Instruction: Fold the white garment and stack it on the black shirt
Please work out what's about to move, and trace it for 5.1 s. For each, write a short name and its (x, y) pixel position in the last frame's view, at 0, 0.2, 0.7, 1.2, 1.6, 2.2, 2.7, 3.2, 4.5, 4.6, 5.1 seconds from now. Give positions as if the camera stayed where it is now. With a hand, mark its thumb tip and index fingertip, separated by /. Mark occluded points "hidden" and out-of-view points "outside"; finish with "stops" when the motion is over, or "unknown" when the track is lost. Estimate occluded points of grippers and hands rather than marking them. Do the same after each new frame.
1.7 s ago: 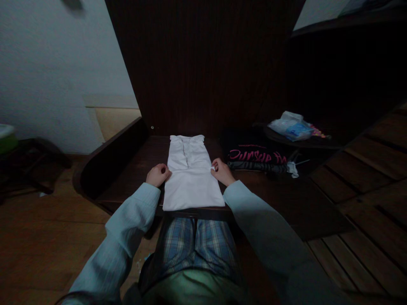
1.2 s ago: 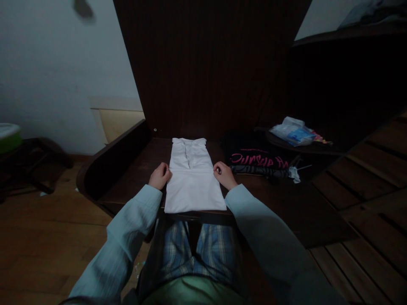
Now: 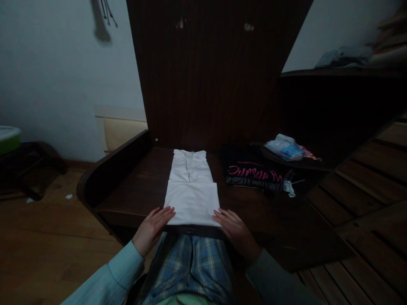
white garment: (191, 188) (192, 201) (192, 186) (191, 185) (190, 182) (188, 174) (190, 175) (203, 198) (186, 194) (186, 194) (191, 195)
left hand: (161, 226)/(177, 215) (163, 239)/(178, 232) (174, 171)/(174, 170) (175, 177)/(177, 174) (172, 178)/(176, 172) (173, 174)/(175, 167) (175, 169)/(170, 156) (203, 237)/(205, 230) (149, 178)/(145, 173) (149, 179)/(145, 173) (146, 189)/(144, 192)
right hand: (219, 228)/(210, 219) (226, 235)/(216, 232) (213, 170)/(213, 172) (206, 180)/(204, 178) (204, 179)/(201, 175) (203, 173)/(199, 169) (209, 168)/(210, 163) (236, 207)/(242, 214) (194, 241)/(187, 221) (199, 237)/(188, 220) (234, 218)/(222, 213)

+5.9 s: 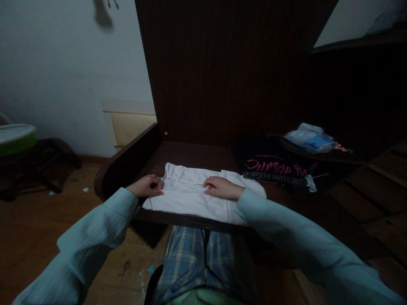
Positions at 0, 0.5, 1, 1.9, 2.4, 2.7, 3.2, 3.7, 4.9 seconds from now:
left hand: (163, 194)/(160, 192) (167, 184)/(163, 184) (168, 184)/(164, 187) (159, 189)/(157, 184) (149, 191)/(150, 191) (160, 181)/(161, 181) (166, 181)/(164, 183) (171, 178)/(173, 177) (166, 178)/(166, 180)
right hand: (206, 193)/(204, 190) (207, 196)/(208, 193) (207, 191)/(209, 191) (207, 190)/(208, 190) (207, 189)/(208, 189) (207, 191)/(207, 188) (211, 189)/(210, 189) (210, 187)/(209, 186) (211, 183)/(211, 187)

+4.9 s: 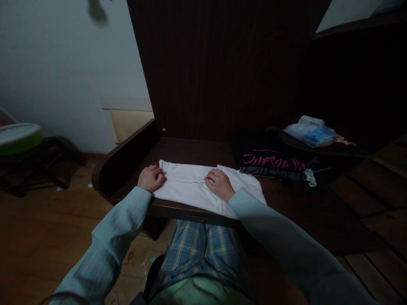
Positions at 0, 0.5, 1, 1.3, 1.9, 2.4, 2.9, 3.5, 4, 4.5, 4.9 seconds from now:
left hand: (162, 174)/(163, 175) (158, 165)/(158, 167) (165, 158)/(163, 164) (162, 157)/(159, 163) (158, 164)/(163, 156) (167, 168)/(170, 162) (180, 189)/(183, 177) (178, 162)/(180, 157) (182, 200)/(175, 201) (175, 177)/(171, 181) (172, 176)/(171, 170)
right hand: (207, 178)/(206, 182) (203, 182)/(200, 183) (204, 182)/(200, 183) (204, 181)/(200, 183) (206, 178)/(200, 174) (202, 181)/(200, 170) (231, 191)/(228, 180) (219, 197)/(221, 198) (218, 179)/(219, 177) (221, 157)/(223, 155) (210, 168)/(213, 164)

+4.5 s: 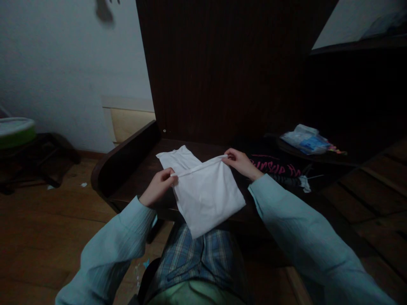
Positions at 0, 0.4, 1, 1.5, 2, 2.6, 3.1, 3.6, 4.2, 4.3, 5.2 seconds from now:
white garment: (202, 187) (196, 187) (194, 187) (195, 186) (195, 185) (194, 184) (203, 194) (205, 183) (200, 185) (197, 182) (191, 175)
left hand: (176, 178)/(172, 182) (172, 178)/(171, 171) (168, 178)/(170, 174) (190, 233)/(197, 210) (188, 222)/(200, 209) (198, 217)/(206, 204) (204, 234)/(217, 220) (219, 213)/(221, 198) (170, 171)/(172, 165) (168, 171)/(170, 166) (167, 172)/(168, 166)
right hand: (221, 161)/(222, 159) (210, 171)/(212, 168) (211, 170)/(210, 168) (230, 196)/(230, 193) (232, 211)/(229, 201) (225, 210)/(216, 198) (246, 207)/(236, 204) (229, 199)/(222, 191) (213, 215)/(209, 198) (216, 203)/(212, 193) (231, 197)/(227, 197)

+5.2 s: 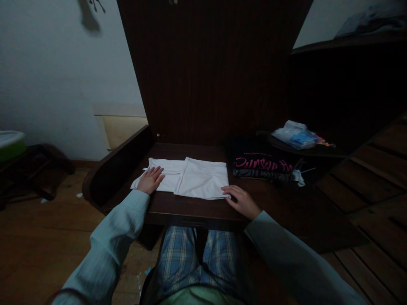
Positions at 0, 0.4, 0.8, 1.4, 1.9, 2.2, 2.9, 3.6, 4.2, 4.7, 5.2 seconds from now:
white garment: (186, 178) (186, 178) (184, 191) (181, 192) (181, 190) (180, 188) (178, 184) (179, 184) (179, 184) (179, 184) (184, 183)
left hand: (163, 176)/(163, 170) (161, 176)/(162, 169) (158, 184)/(159, 177) (152, 182)/(154, 176) (152, 183)/(154, 175) (152, 182)/(154, 175) (152, 177)/(153, 170) (152, 178)/(154, 170) (150, 176)/(151, 170) (157, 204)/(157, 196) (152, 164)/(159, 164)
right hand: (227, 196)/(223, 197) (233, 196)/(231, 199) (232, 222)/(231, 224) (217, 173)/(216, 173) (223, 171)/(221, 172) (221, 171)/(219, 169) (219, 188)/(219, 187) (224, 184)/(224, 186) (209, 198)/(205, 184) stops

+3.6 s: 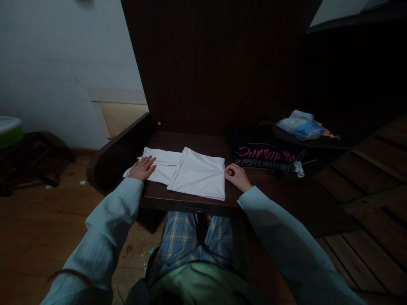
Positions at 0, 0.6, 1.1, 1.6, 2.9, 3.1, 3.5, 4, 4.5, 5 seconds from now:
white garment: (181, 172) (181, 172) (181, 172) (186, 171) (198, 173) (198, 173) (200, 173) (198, 172) (182, 170) (190, 179)
left hand: (154, 166)/(156, 158) (152, 164)/(153, 158) (159, 191)/(159, 183) (154, 152)/(161, 152) (170, 177)/(174, 170) (169, 179)/(181, 174) (181, 183)/(191, 166) (187, 157)/(192, 160) (143, 157)/(146, 156) (156, 161)/(153, 146)
right hand: (226, 173)/(225, 175) (210, 186)/(207, 172) (210, 186)/(207, 172) (210, 185)/(207, 172) (211, 184)/(208, 172) (211, 184)/(208, 173) (211, 184)/(208, 173) (210, 185)/(208, 172) (211, 185)/(208, 173) (226, 195)/(220, 180)

